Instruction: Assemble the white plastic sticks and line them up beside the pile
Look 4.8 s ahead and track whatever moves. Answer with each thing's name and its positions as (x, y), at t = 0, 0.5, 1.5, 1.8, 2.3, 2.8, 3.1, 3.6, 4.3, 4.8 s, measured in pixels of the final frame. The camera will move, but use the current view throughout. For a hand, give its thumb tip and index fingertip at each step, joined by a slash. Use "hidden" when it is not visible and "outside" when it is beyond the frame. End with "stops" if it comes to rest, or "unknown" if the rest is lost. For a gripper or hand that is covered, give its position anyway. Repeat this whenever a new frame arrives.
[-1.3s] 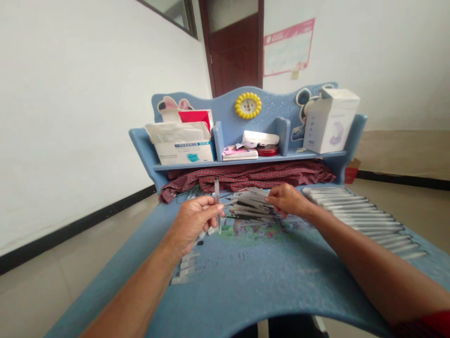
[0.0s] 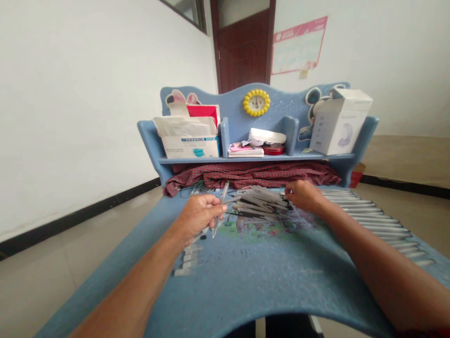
translucent white pen barrel: (221, 208) (209, 202) (195, 196) (200, 197) (200, 194) (200, 193) (203, 194) (208, 197) (213, 191) (219, 202)
clear pen cap: hidden hidden hidden (214, 226) (218, 220) (218, 214) (221, 212) (221, 216) (221, 219) (221, 222)
left hand: (230, 208)/(224, 215) (218, 201)/(214, 206) (203, 192)/(200, 199) (208, 193)/(205, 200) (206, 190)/(204, 195) (205, 189)/(203, 193) (209, 191)/(207, 194) (217, 198)/(214, 200) (220, 196)/(219, 194) (223, 190)/(216, 202)
right hand: (288, 195)/(286, 197) (235, 229)/(233, 232) (221, 230)/(219, 233) (217, 227)/(222, 223) (216, 220)/(226, 216) (218, 216)/(227, 209) (217, 219)/(223, 210) (219, 216)/(226, 219) (218, 204)/(229, 207) (227, 208)/(215, 197)

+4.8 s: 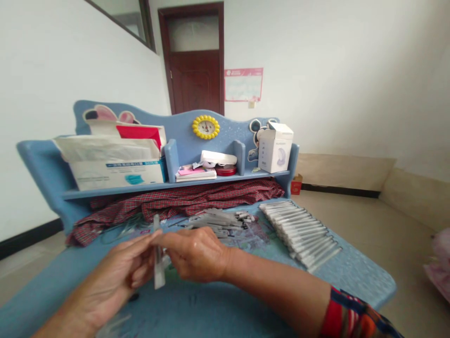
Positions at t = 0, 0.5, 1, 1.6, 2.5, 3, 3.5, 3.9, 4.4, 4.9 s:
translucent white pen barrel: (158, 249) (232, 219) (267, 205) hidden hidden hidden hidden hidden hidden hidden
translucent white pen barrel: hidden hidden hidden hidden hidden hidden (163, 254) (161, 255) (163, 264) (148, 246)
left hand: (165, 231)/(154, 249) (166, 234)/(161, 252) (151, 241)/(139, 259) (150, 254)/(137, 271) (176, 265)/(182, 253) (157, 257)/(159, 263) (157, 260)/(160, 266) (156, 261)/(158, 269) (158, 272)/(160, 279) (154, 248)/(156, 248)
right hand: (169, 254)/(153, 243) (217, 219)/(211, 219) (277, 206)/(272, 206) (236, 236)/(237, 235) (205, 253)/(207, 255) (210, 252)/(213, 253) unknown

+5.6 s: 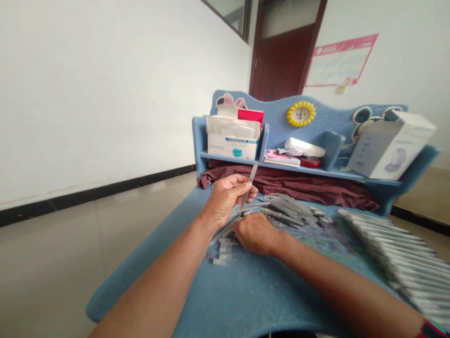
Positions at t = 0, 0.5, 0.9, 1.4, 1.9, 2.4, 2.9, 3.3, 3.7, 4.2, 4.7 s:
translucent white pen barrel: (248, 187) (261, 210) (274, 213) (273, 216) (274, 217) (274, 219) stops
small black pen end plug: hidden (278, 212) (290, 211) (290, 213) (290, 215) (289, 218) hidden hidden hidden hidden hidden
left hand: (253, 184)/(252, 185) (268, 209)/(264, 206) (274, 220)/(270, 217) (275, 222)/(270, 219) (274, 224)/(270, 222) (273, 226)/(270, 225) (274, 226)/(270, 225) (274, 226)/(270, 225) (272, 226)/(269, 224) (272, 227)/(269, 225) (268, 231)/(267, 231)
right hand: (237, 233)/(240, 234) (281, 216)/(284, 213) (294, 213)/(296, 210) (293, 215)/(295, 212) (292, 218)/(293, 215) (290, 221)/(293, 218) (288, 221)/(287, 218) (288, 215)/(294, 231) (286, 214)/(292, 229) (285, 219)/(291, 230) (284, 219)/(292, 234)

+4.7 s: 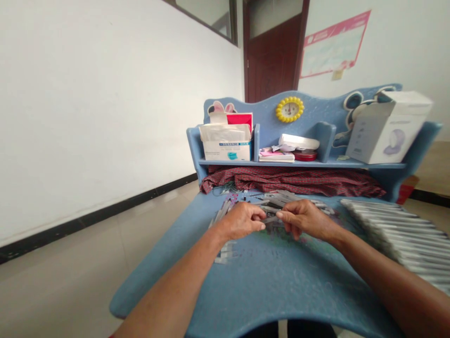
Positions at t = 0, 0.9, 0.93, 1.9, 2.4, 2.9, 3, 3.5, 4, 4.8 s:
translucent white pen barrel: (267, 220) (266, 209) (265, 210) (235, 191) (231, 187) (234, 189) (236, 189) (242, 193) (244, 194) (247, 194)
left hand: (263, 228)/(264, 228) (260, 216)/(258, 216) (260, 216)/(258, 216) (240, 193)/(237, 198) (239, 185)/(237, 189) (239, 185)/(237, 186) (240, 187)/(240, 187) (246, 191)/(245, 191) (249, 193)/(247, 194) (256, 195)/(253, 197)
right hand: (276, 215)/(287, 229) (275, 208)/(284, 225) (274, 208)/(284, 226) (249, 228)/(248, 232) (258, 211)/(262, 207) (267, 207)/(270, 204) (266, 208)/(270, 204) (262, 214)/(263, 206) (259, 215)/(259, 214) (258, 214)/(263, 219)

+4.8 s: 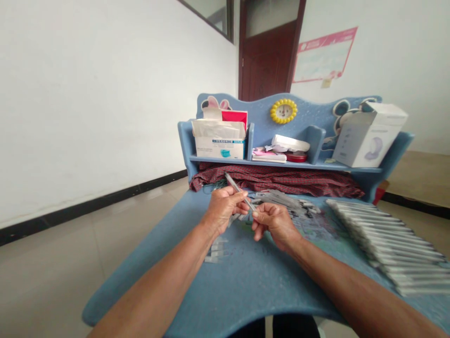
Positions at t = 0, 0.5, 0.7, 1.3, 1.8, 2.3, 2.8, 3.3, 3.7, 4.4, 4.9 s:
translucent white pen barrel: (240, 193) (242, 200) (246, 206) hidden hidden hidden hidden hidden hidden hidden hidden
translucent white pen barrel: hidden hidden hidden hidden hidden hidden (246, 203) (248, 204) (252, 200) (240, 196) (236, 196)
clear pen cap: (254, 211) (246, 220) (246, 225) hidden hidden hidden hidden hidden hidden hidden hidden
left hand: (249, 194)/(246, 196) (251, 192)/(244, 202) (254, 194)/(243, 204) (259, 196)/(251, 210) (262, 204)/(254, 216) (249, 198)/(242, 208) (242, 207)/(238, 214) (247, 209)/(242, 216) (261, 206)/(260, 208) (243, 193)/(241, 195) (239, 193)/(237, 195)
right hand: (251, 213)/(256, 218) (252, 205)/(250, 207) (251, 214)/(241, 208) (316, 190)/(309, 191) (357, 198)/(350, 198) (304, 209)/(303, 210) (280, 209)/(276, 209) unknown

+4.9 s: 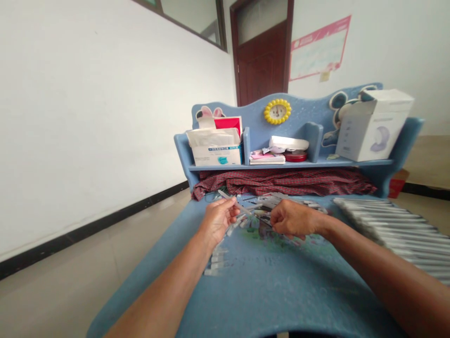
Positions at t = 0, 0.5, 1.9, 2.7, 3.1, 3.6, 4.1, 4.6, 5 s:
translucent white pen barrel: (234, 204) (240, 206) (216, 191) (215, 192) (228, 196) stops
left hand: (237, 200)/(235, 203) (245, 204)/(245, 208) (216, 190)/(218, 190) (215, 189)/(218, 192) (227, 193)/(230, 196) stops
right hand: (282, 232)/(280, 236) (273, 219)/(274, 226) (264, 223)/(267, 224) (237, 222)/(239, 224) (244, 214)/(253, 212) (242, 213)/(251, 208) (243, 210)/(248, 206) (244, 209)/(251, 211) (243, 210)/(251, 213)

